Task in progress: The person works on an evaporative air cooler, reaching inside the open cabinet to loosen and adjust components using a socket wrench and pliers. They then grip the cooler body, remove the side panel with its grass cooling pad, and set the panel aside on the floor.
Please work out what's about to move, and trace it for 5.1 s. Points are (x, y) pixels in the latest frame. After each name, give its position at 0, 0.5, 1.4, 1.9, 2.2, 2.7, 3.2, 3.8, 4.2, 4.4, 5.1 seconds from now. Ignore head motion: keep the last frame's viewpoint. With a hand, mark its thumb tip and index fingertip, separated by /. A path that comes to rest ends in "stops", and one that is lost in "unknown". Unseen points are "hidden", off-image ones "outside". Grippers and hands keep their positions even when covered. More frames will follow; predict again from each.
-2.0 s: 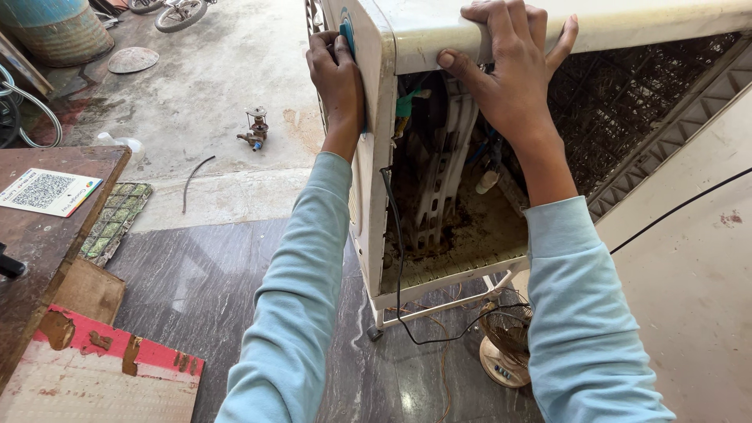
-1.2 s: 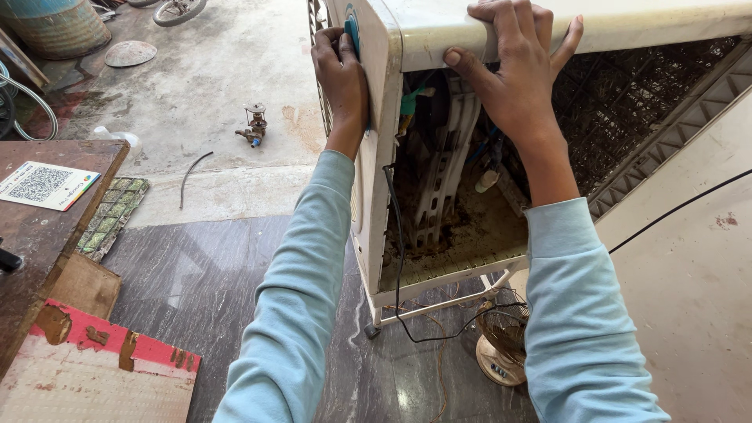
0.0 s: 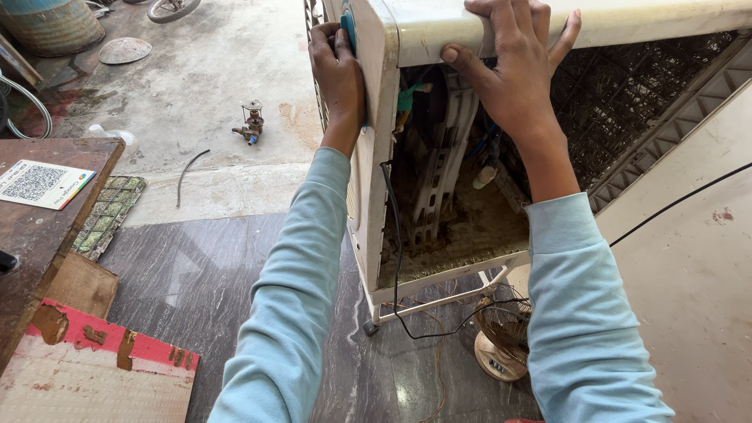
left hand: (338, 24)/(341, 23) (341, 22)/(346, 31) (339, 22)/(347, 42) stops
right hand: (436, 61)/(470, 14) (439, 59)/(473, 13) (434, 60)/(470, 11) (432, 60)/(467, 11) (434, 60)/(468, 10) (436, 61)/(468, 12) (439, 63)/outside (436, 61)/outside (440, 62)/outside (443, 59)/(481, 4) (446, 59)/(482, 10)

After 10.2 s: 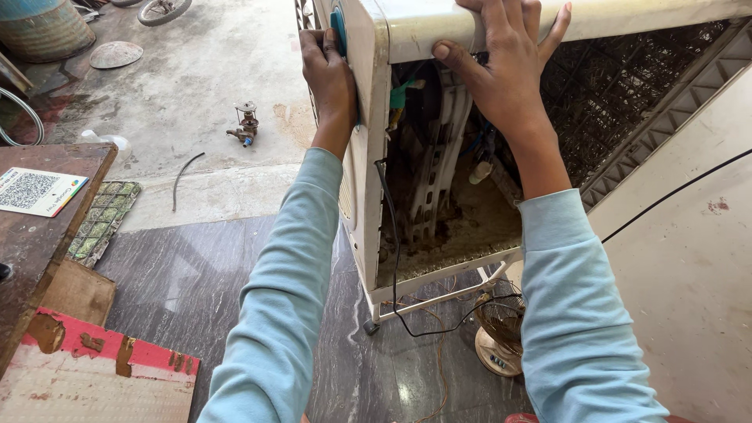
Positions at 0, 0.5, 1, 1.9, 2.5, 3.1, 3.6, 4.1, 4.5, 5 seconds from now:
left hand: (326, 25)/(332, 35) (323, 30)/(331, 39) (321, 20)/(329, 39) (324, 18)/(339, 43) (320, 14)/(345, 55) (320, 11)/(342, 58) (325, 14)/(348, 56) (332, 26)/(353, 64) (331, 25)/(352, 66) (328, 21)/(348, 70)

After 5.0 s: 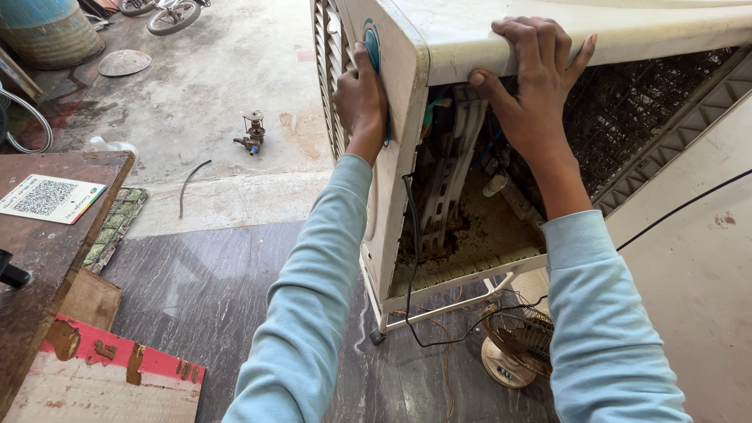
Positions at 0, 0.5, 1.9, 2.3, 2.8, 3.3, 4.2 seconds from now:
black power cord with white plug: (461, 340) (461, 340) (461, 340) (461, 340) outside outside (628, 171)
left hand: (356, 38)/(372, 85) (353, 31)/(353, 53) outside outside outside outside (606, 203)/(596, 222)
right hand: (463, 77)/(493, 32) (459, 78)/(490, 29) outside outside outside outside (652, 154)/(632, 161)

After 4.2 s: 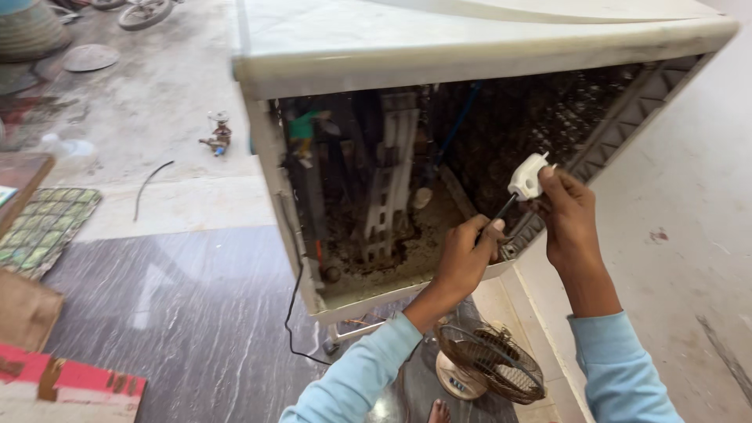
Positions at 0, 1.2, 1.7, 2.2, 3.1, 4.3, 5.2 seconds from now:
black power cord with white plug: (519, 189) (386, 368) (389, 394) (389, 394) (389, 394) hidden hidden
left hand: (501, 223)/(497, 243) (319, 162)/(239, 154) (307, 161)/(255, 151) (416, 189)/(404, 176) (267, 147)/(245, 128) (51, 125)/(30, 131) (10, 147)/(0, 157)
right hand: (546, 172)/(531, 178) (403, 340)/(400, 337) (396, 326)/(376, 318) (402, 235)/(400, 210) (318, 185)/(315, 131) (81, 122)/(97, 113) (45, 127)/(48, 123)

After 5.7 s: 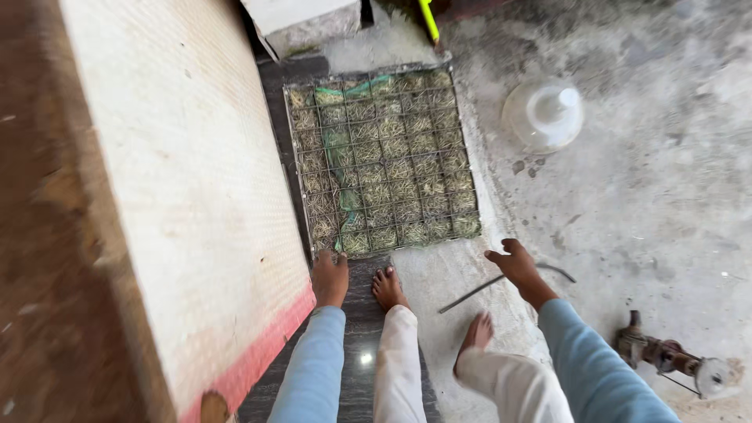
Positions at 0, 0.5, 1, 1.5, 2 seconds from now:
side panel with grass cooling pad: (383, 162) (380, 172) (401, 169) (476, 170) (605, 294)
left hand: (343, 254)/(328, 252) (325, 226)/(287, 239) (386, 213)/(359, 202) (482, 118)/(422, 120) (704, 348)/(657, 244)
right hand: (487, 251)/(504, 241) (462, 213)/(485, 211) (477, 235)/(499, 240) (540, 288)/(568, 259) outside/(583, 414)

